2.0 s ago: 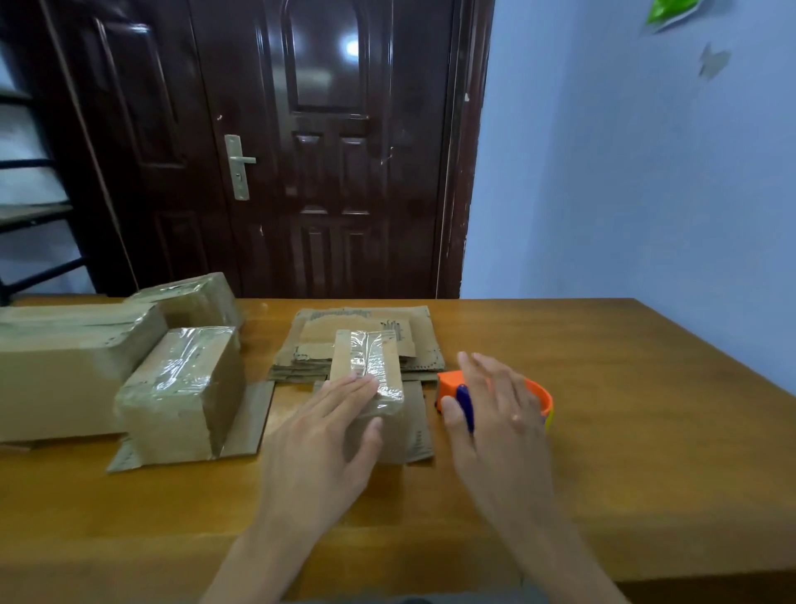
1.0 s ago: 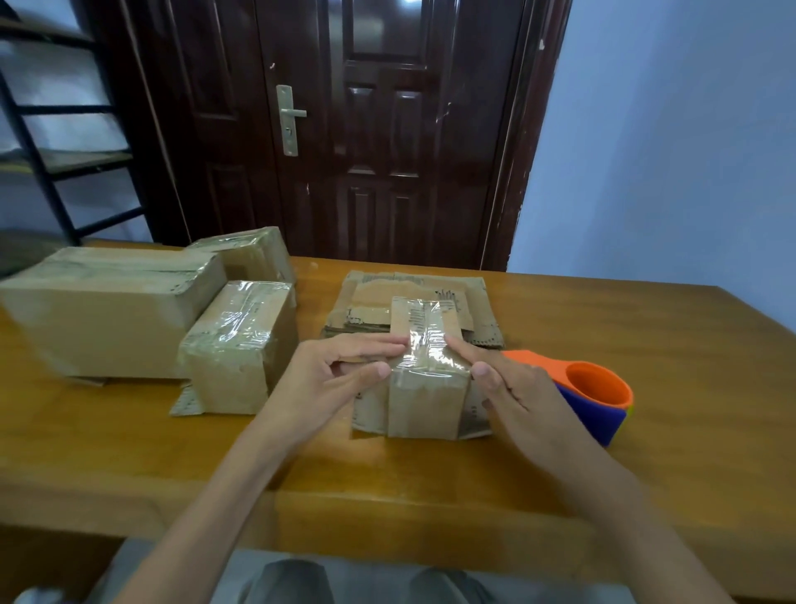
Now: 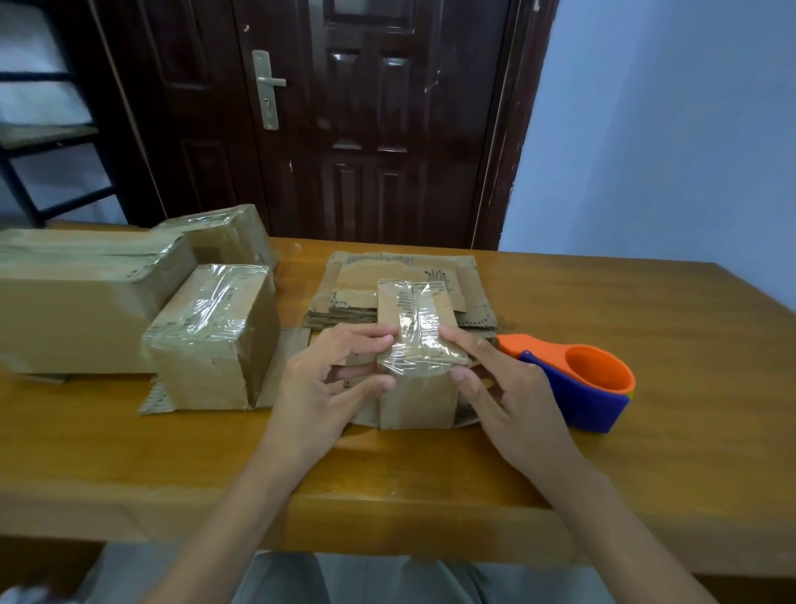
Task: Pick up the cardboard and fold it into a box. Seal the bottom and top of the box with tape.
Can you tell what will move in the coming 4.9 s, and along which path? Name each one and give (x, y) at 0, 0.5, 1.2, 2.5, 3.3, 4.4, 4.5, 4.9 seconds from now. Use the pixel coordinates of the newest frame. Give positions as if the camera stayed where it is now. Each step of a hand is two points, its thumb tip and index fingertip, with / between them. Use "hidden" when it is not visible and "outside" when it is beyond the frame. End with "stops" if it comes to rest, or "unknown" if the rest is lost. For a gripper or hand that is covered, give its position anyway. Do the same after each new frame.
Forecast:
small taped cardboard box: (419, 355) (418, 352) (417, 349) (393, 381) (425, 377) (418, 381) stops
orange and blue tape dispenser: (572, 380) (572, 380) (572, 380) (572, 380) (579, 370) (576, 453) (569, 439) (662, 392)
left hand: (391, 377)/(390, 337) (394, 370)/(393, 341) (401, 361)/(391, 337) (380, 383)/(400, 362) (420, 363)/(433, 335) (431, 344)/(446, 353) (422, 353)/(436, 362) (350, 366)/(360, 371)
right hand: (458, 365)/(449, 320) (457, 368)/(449, 319) (441, 358)/(442, 330) (423, 332)/(413, 306) (561, 385)/(560, 327) (580, 452)/(531, 346) (570, 432)/(522, 341) (654, 370)/(608, 334)

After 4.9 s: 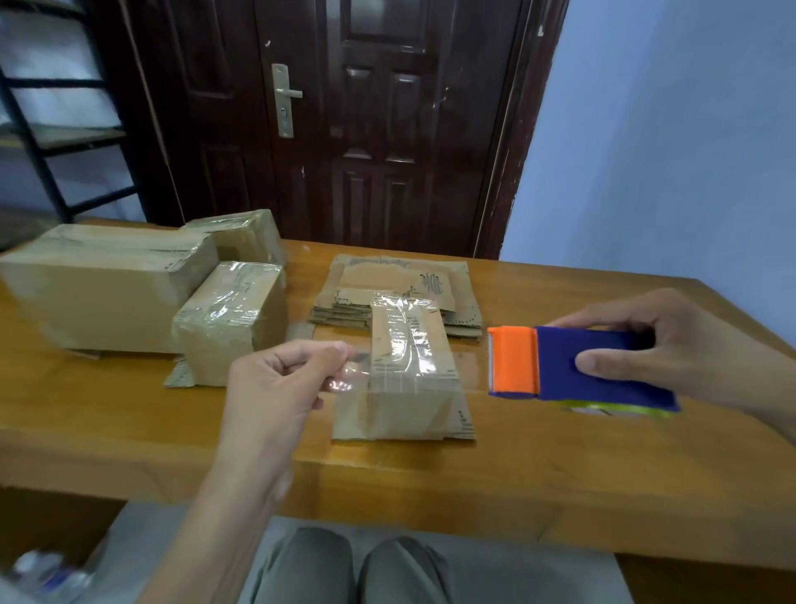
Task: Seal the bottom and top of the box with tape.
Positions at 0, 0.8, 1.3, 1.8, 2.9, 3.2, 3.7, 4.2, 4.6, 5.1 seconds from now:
small taped cardboard box: (410, 370) (410, 370) (410, 370) (410, 370) (421, 348) stops
orange and blue tape dispenser: (578, 367) (569, 358) (564, 361) (534, 373) (540, 374) (540, 372) (507, 365) (493, 385) (559, 368) (563, 382)
left hand: (346, 346)/(354, 351) (347, 349)/(358, 352) (357, 353)/(368, 362) (371, 363)/(379, 388) (438, 361)/(453, 331) (444, 367)/(454, 330) (447, 368)/(455, 331) (450, 368)/(459, 331) (448, 358)/(460, 327) (410, 331)/(434, 306)
right hand: (583, 355)/(549, 325) (570, 336)/(540, 324) (561, 338)/(536, 328) (522, 352)/(505, 349) (528, 351)/(513, 346) (531, 354)/(511, 346) (477, 348)/(493, 321) (472, 354)/(498, 345) (521, 383)/(543, 356) (445, 354)/(461, 315)

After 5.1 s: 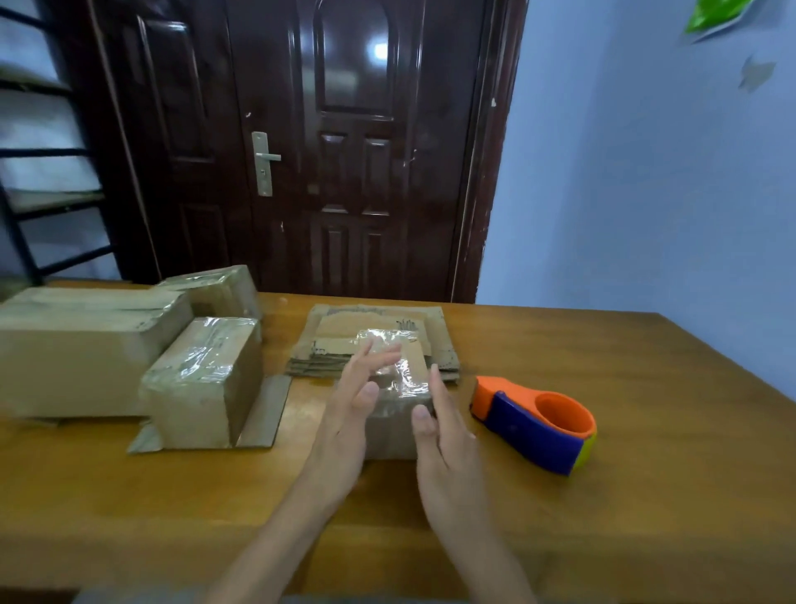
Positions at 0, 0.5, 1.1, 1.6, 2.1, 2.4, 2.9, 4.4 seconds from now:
small taped cardboard box: (396, 394) (393, 390) (392, 391) (391, 389) (391, 386) (391, 388) (391, 387) (268, 403)
left hand: (381, 379)/(406, 352) (349, 368)/(369, 340) (369, 417)/(377, 377) (360, 407)/(372, 375) (369, 400)/(376, 377) (382, 393)/(377, 376) (383, 405)/(373, 377) (247, 422)/(249, 389)
right hand: (418, 400)/(433, 360) (449, 391)/(445, 355) (419, 405)/(411, 369) (425, 400)/(415, 372) (414, 397)/(410, 374) (396, 397)/(409, 377) (396, 392)/(411, 380) (279, 401)/(287, 395)

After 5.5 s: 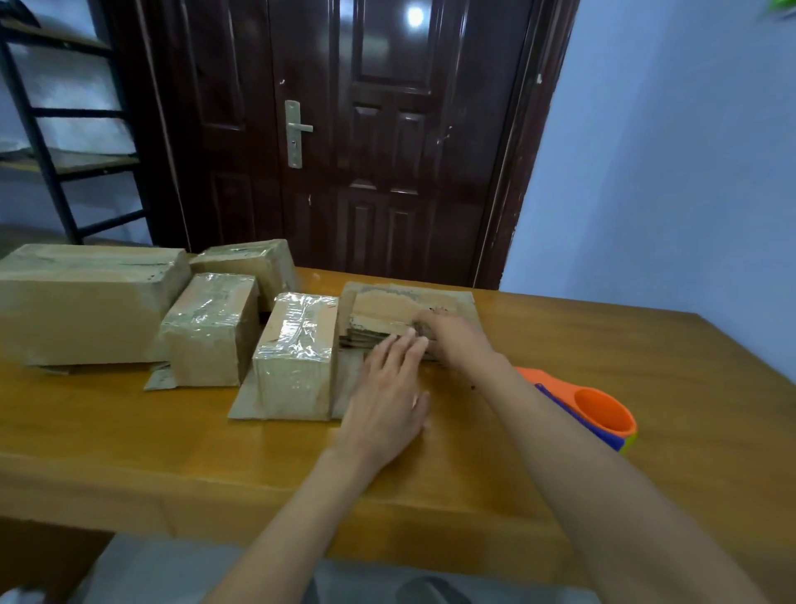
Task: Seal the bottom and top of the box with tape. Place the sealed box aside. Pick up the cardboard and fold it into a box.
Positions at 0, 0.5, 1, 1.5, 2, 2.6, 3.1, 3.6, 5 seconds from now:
small printed folding cardboard box: (398, 315) (418, 319) (442, 307) (429, 400) (436, 413) (439, 419) (443, 414) (438, 418) (452, 424)
left hand: (427, 387)/(423, 334) (424, 386)/(415, 340) (439, 319)/(392, 270) (386, 314)/(398, 293) (414, 315)/(427, 314) (440, 355)/(438, 336) (437, 347)/(448, 339) (416, 357)/(410, 350) (490, 420)/(508, 364)
right hand: (416, 339)/(414, 323) (437, 315)/(435, 335) (489, 286)/(470, 292) (503, 340)/(484, 352) (444, 371)/(445, 319) (443, 373)/(468, 319) (470, 387)/(453, 374) (457, 396)/(443, 382) (505, 393)/(485, 409)

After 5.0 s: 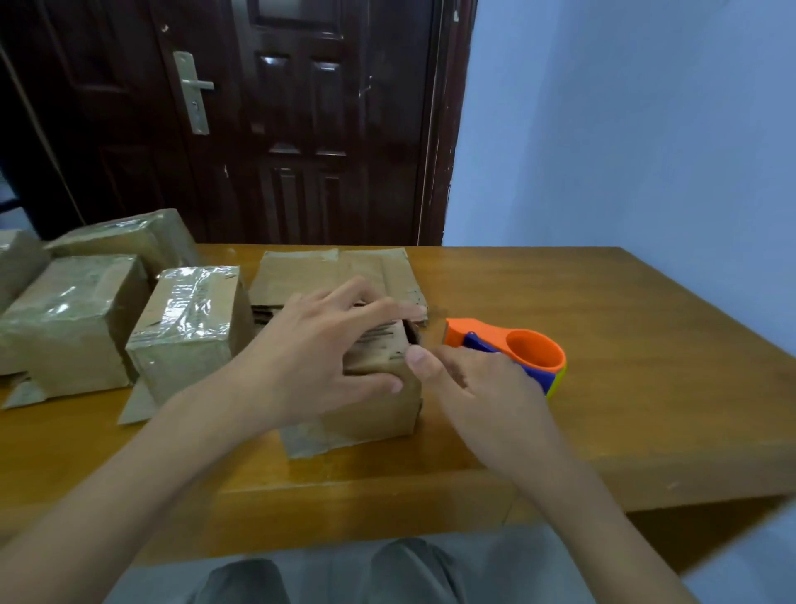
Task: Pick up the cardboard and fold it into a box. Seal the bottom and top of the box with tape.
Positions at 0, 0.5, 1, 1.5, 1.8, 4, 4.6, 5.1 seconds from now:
orange and blue tape dispenser: (512, 354) (474, 356) (499, 358) (463, 364) (465, 355) (465, 355) (482, 357) (489, 328)
small printed folding cardboard box: (363, 389) (360, 392) (363, 385) (360, 377) (365, 374) (370, 380) (376, 393) (369, 367)
left hand: (408, 377)/(426, 314) (415, 380)/(423, 338) (409, 396)/(422, 346) (409, 398)/(400, 307) (409, 404)/(402, 300) (404, 396)/(404, 357) (405, 430)/(415, 369) (411, 388)/(426, 328)
right hand: (420, 345)/(410, 366) (469, 334)/(461, 309) (517, 331)/(459, 349) (472, 327)/(428, 349) (462, 320)/(423, 346) (459, 336)/(427, 349) (454, 393)/(433, 320) (439, 355)/(429, 288)

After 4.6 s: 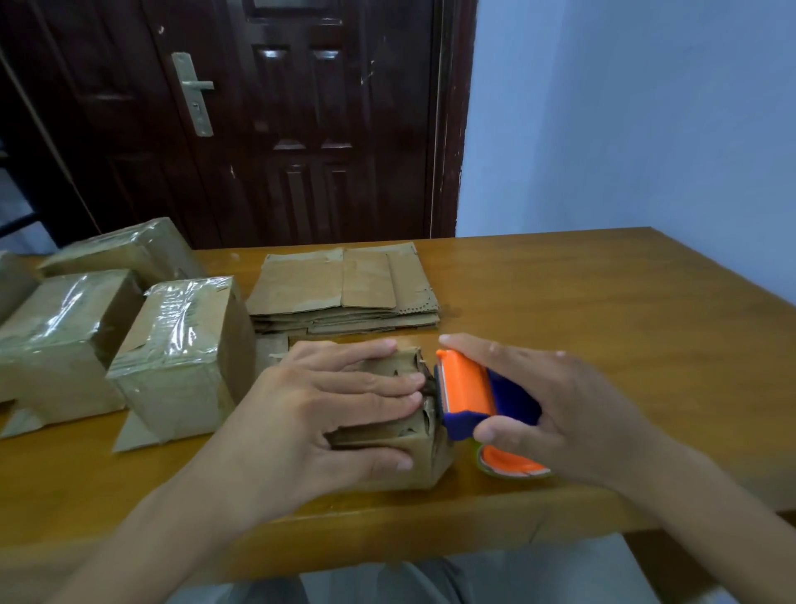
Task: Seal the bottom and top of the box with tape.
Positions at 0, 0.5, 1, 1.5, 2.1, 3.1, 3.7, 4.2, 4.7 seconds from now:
orange and blue tape dispenser: (493, 406) (494, 361) (508, 328) (447, 329) (433, 348) (505, 366) (511, 391) (529, 398) (473, 386)
small printed folding cardboard box: (377, 420) (368, 389) (344, 389) (340, 416) (358, 427) (354, 419) (370, 422) (380, 432) (379, 433)
left hand: (411, 463)/(421, 390) (417, 412)/(432, 341) (340, 406)/(319, 343) (322, 423)/(308, 332) (347, 427)/(345, 369) (338, 412)/(354, 362) (426, 434)/(445, 340) (422, 426)/(441, 349) (422, 417)/(435, 336)
right hand: (466, 421)/(441, 331) (448, 373)/(434, 293) (468, 354)/(418, 260) (403, 357)/(347, 277) (393, 392)/(336, 319) (472, 397)/(420, 319) (487, 420)/(447, 323) (515, 427)/(467, 326) (443, 411)/(420, 336)

